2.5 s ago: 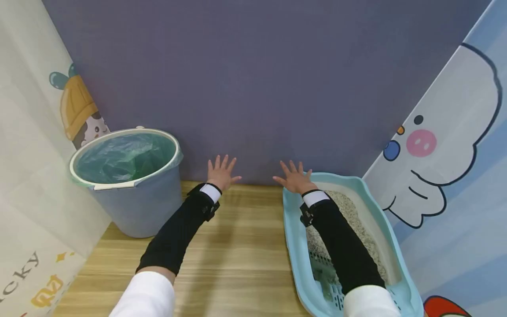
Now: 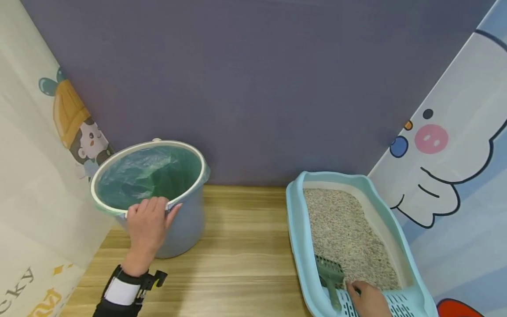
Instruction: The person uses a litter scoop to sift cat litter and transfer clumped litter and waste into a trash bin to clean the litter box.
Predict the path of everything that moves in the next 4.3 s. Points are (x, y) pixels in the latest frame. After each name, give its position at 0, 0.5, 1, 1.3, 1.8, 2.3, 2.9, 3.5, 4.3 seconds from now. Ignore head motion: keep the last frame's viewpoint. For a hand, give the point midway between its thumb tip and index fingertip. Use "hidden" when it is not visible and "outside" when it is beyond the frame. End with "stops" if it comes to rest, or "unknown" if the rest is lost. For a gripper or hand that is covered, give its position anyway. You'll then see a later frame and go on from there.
blue trash bin with green liner: (154, 193) (208, 201) (235, 203) stops
green slotted litter scoop: (330, 276) (330, 276) (330, 276) (330, 276) (327, 271) (327, 257) (342, 264) (337, 255) (333, 215)
left hand: (171, 207) (233, 220) (264, 229) (265, 230) (264, 230) stops
right hand: (352, 295) (353, 295) (348, 281) (341, 280) (333, 282) (339, 271) (355, 279) (351, 266) (341, 222)

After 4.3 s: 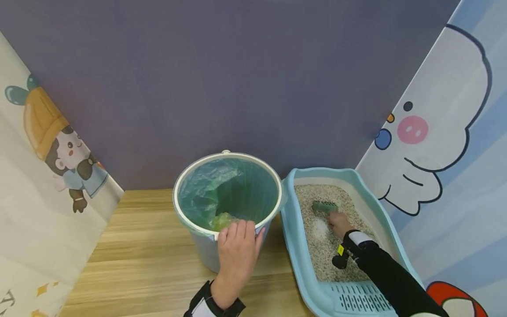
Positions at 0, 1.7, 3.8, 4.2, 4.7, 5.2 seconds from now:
green slotted litter scoop: (326, 210) hidden (326, 203) (327, 207) (336, 198) (339, 207)

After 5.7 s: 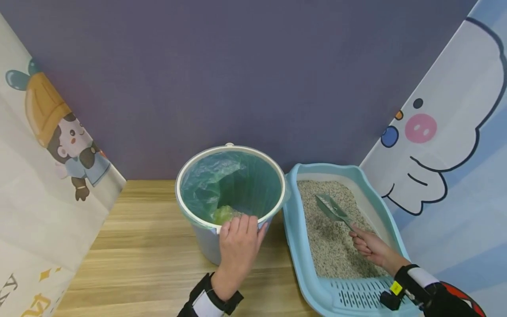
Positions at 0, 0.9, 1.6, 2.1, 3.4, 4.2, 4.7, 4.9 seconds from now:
green slotted litter scoop: (335, 211) (337, 212) (336, 194) (279, 151) (350, 214) (321, 215) (316, 201) (318, 202)
right hand: (357, 232) (360, 230) (359, 216) (311, 175) (368, 225) (333, 222) (321, 213) (327, 209)

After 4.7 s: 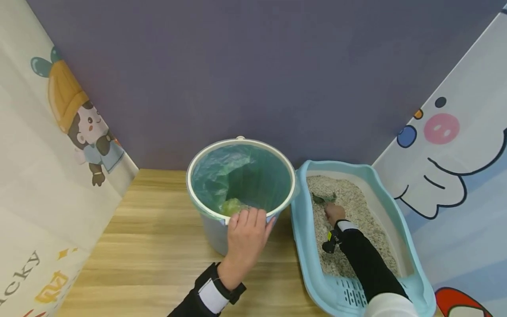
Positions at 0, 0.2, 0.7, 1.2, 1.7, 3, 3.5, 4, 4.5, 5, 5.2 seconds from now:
green slotted litter scoop: (325, 199) (326, 200) (342, 193) (366, 184) (352, 194) (352, 186) (347, 190) (345, 162) (264, 150) (263, 147) (282, 149)
right hand: (329, 211) (335, 207) (351, 211) (371, 211) (369, 213) (365, 213) (366, 211) (358, 192) (294, 177) (290, 177) (303, 178)

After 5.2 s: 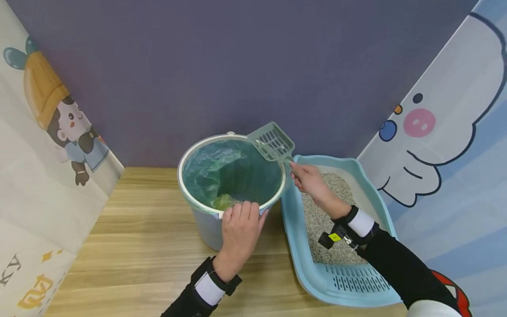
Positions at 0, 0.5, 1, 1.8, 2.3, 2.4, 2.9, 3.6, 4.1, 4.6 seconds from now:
green slotted litter scoop: (274, 144) (343, 196) (340, 241) (326, 204) (320, 188) (321, 189) (332, 174) (323, 183) (340, 167) (332, 171)
right hand: (295, 172) (353, 213) (357, 248) unknown

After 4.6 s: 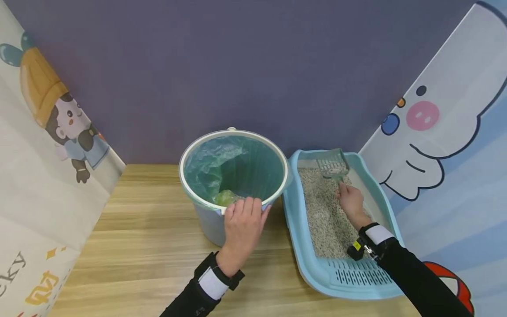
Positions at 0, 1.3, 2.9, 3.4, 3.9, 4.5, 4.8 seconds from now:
green slotted litter scoop: (334, 166) (338, 161) (332, 177) (336, 220) (318, 190) (320, 187) (330, 177)
right hand: (343, 190) (350, 180) (351, 194) (355, 226) (322, 202) (328, 195) (338, 196)

